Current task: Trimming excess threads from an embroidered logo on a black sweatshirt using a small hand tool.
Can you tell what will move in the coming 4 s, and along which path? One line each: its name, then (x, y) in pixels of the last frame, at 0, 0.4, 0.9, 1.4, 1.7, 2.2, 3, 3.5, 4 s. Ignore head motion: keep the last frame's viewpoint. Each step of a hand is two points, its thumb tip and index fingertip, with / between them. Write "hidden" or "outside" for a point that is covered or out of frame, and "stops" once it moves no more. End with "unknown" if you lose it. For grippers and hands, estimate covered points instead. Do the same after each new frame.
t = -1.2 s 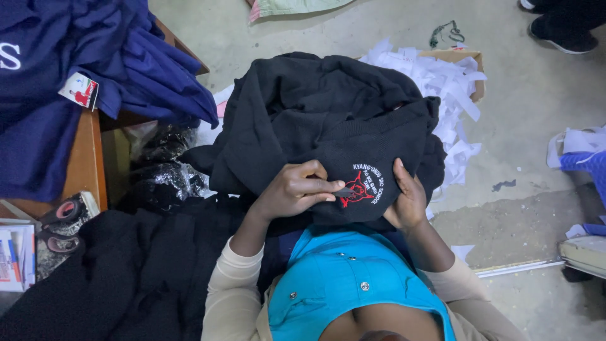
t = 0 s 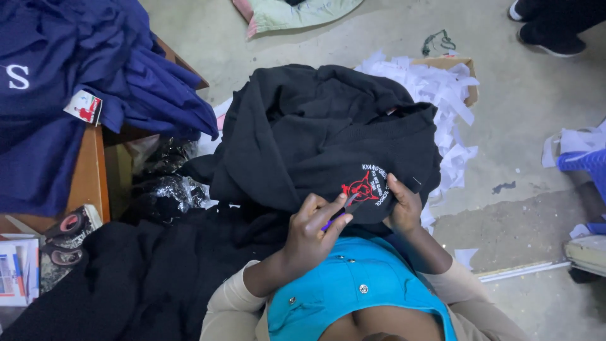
small purple thread snips: (338, 212) (337, 211) (350, 204) (339, 202) (341, 201) (335, 207) (335, 201) (336, 202) (337, 209)
left hand: (348, 216)/(344, 197) (348, 214)/(342, 197) (352, 213)/(349, 204) (341, 209)/(337, 198) (342, 208)/(338, 198) (342, 208)/(336, 196) (338, 206)/(332, 197) (338, 206)/(334, 198) (343, 214)/(337, 200)
right hand: (399, 180)/(402, 167) (397, 180)/(399, 167) (393, 179)/(394, 166) (397, 178)/(397, 165) (395, 179)/(397, 164) (394, 177)/(396, 162) (391, 175)/(378, 168) (391, 179)/(382, 165) (390, 176)/(386, 165)

